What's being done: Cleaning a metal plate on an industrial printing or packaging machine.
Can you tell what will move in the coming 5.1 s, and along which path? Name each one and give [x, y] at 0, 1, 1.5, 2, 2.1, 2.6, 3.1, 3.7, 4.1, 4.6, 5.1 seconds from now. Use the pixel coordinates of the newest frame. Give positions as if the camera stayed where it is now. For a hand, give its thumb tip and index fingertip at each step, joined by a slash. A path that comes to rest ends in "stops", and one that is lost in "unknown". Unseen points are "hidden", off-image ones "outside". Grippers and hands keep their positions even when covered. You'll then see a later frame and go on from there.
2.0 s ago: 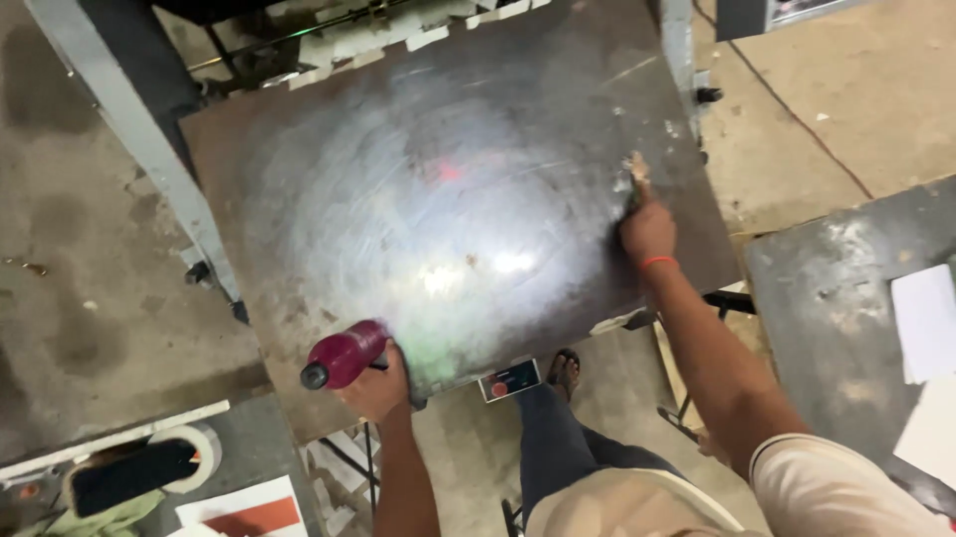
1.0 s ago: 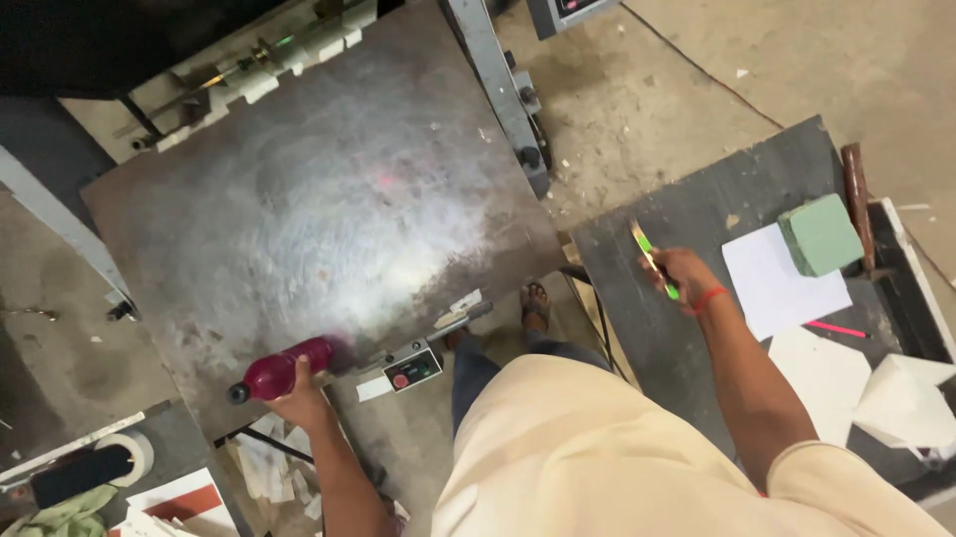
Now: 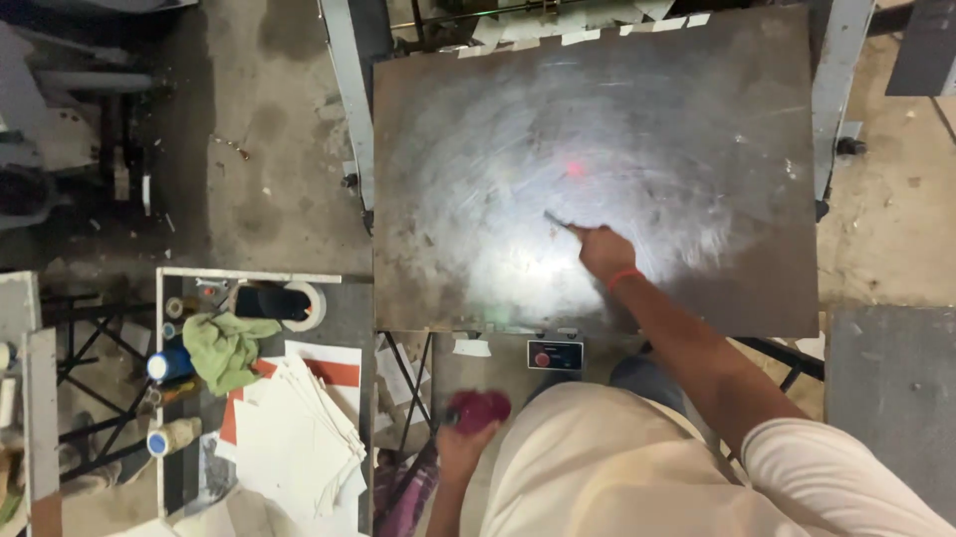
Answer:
magenta plastic bottle: [475, 412] [498, 337] [503, 328] [487, 329] [471, 326] [418, 273] [422, 268] [414, 274] [423, 275] [423, 276] [420, 283]
green utility knife: [574, 230] [598, 255] [632, 302] [607, 278] [606, 253] [540, 259] [527, 227] [547, 206] [564, 247] [573, 208] [548, 205]
left hand: [497, 419]/[474, 394] [519, 333]/[488, 309] [528, 316]/[495, 307] [506, 321]/[472, 313] [489, 325]/[454, 311] [442, 272]/[411, 263] [445, 265]/[403, 264] [445, 262]/[408, 262] [452, 265]/[412, 266] [450, 265]/[402, 271] [448, 267]/[405, 273]
right hand: [591, 240]/[573, 224] [608, 268]/[595, 248] [647, 319]/[637, 298] [621, 289]/[611, 270] [616, 271]/[609, 250] [561, 274]/[540, 254] [535, 242]/[528, 230] [553, 224]/[553, 205] [563, 268]/[560, 250] [581, 224]/[577, 213] [552, 226]/[551, 205]

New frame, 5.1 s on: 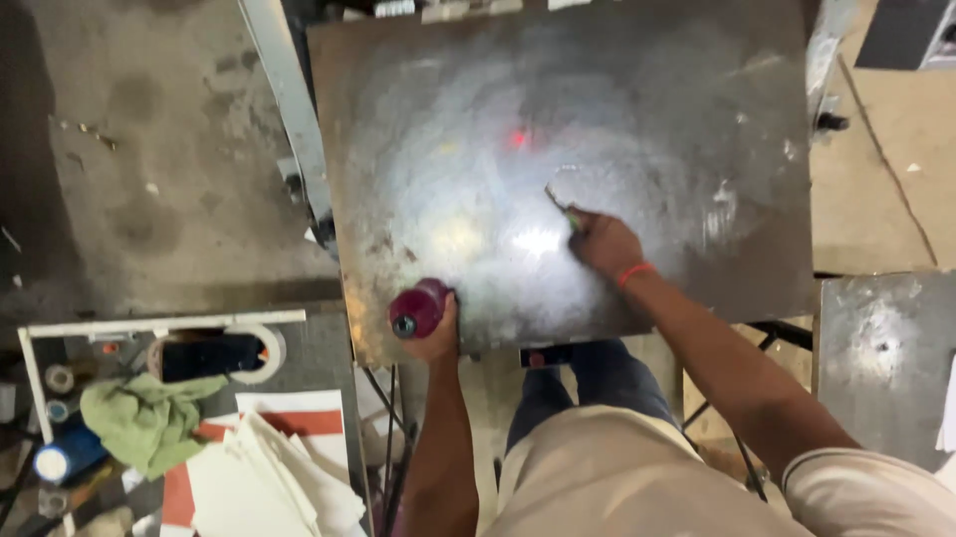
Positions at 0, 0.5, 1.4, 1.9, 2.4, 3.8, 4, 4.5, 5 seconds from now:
green utility knife: [568, 213] [542, 240] [571, 246] [612, 195] [605, 224] [579, 242] [596, 235] [640, 189] [551, 193]
right hand: [576, 238]/[568, 211] [559, 253]/[552, 239] [590, 262]/[586, 235] [610, 223]/[607, 206] [608, 255]/[610, 227] [580, 276]/[579, 250] [596, 267]/[597, 237] [648, 224]/[639, 191] [551, 226]/[553, 196]

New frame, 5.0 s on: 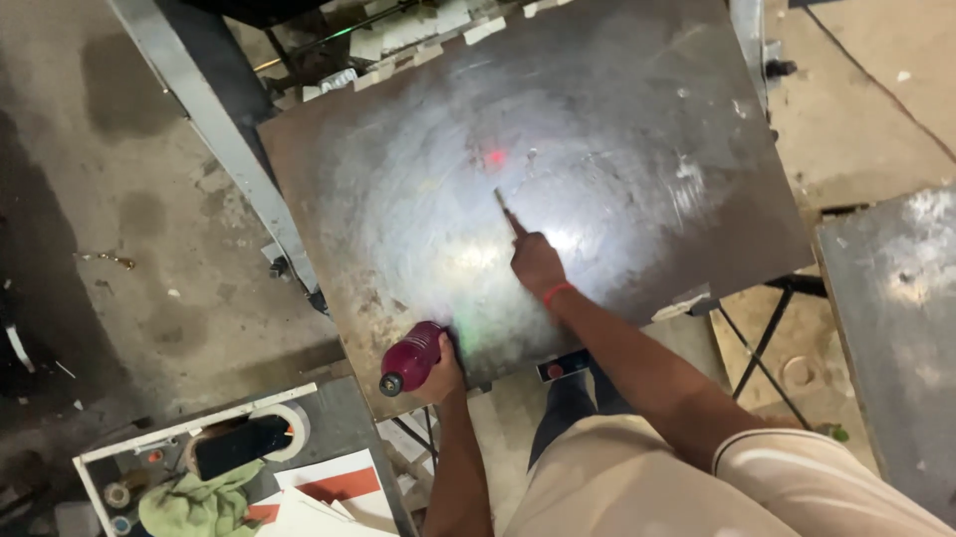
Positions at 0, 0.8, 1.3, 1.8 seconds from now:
magenta plastic bottle: [412, 357] [403, 359] [421, 379] [459, 392]
green utility knife: [512, 218] [572, 186] [815, 191] [893, 275]
left hand: [446, 335]/[406, 349] [440, 336]/[406, 355] [463, 357]/[438, 357] [484, 373]/[464, 384]
right hand: [520, 249]/[515, 219] [576, 219]/[575, 182] [805, 201]/[805, 197] [887, 266]/[872, 276]

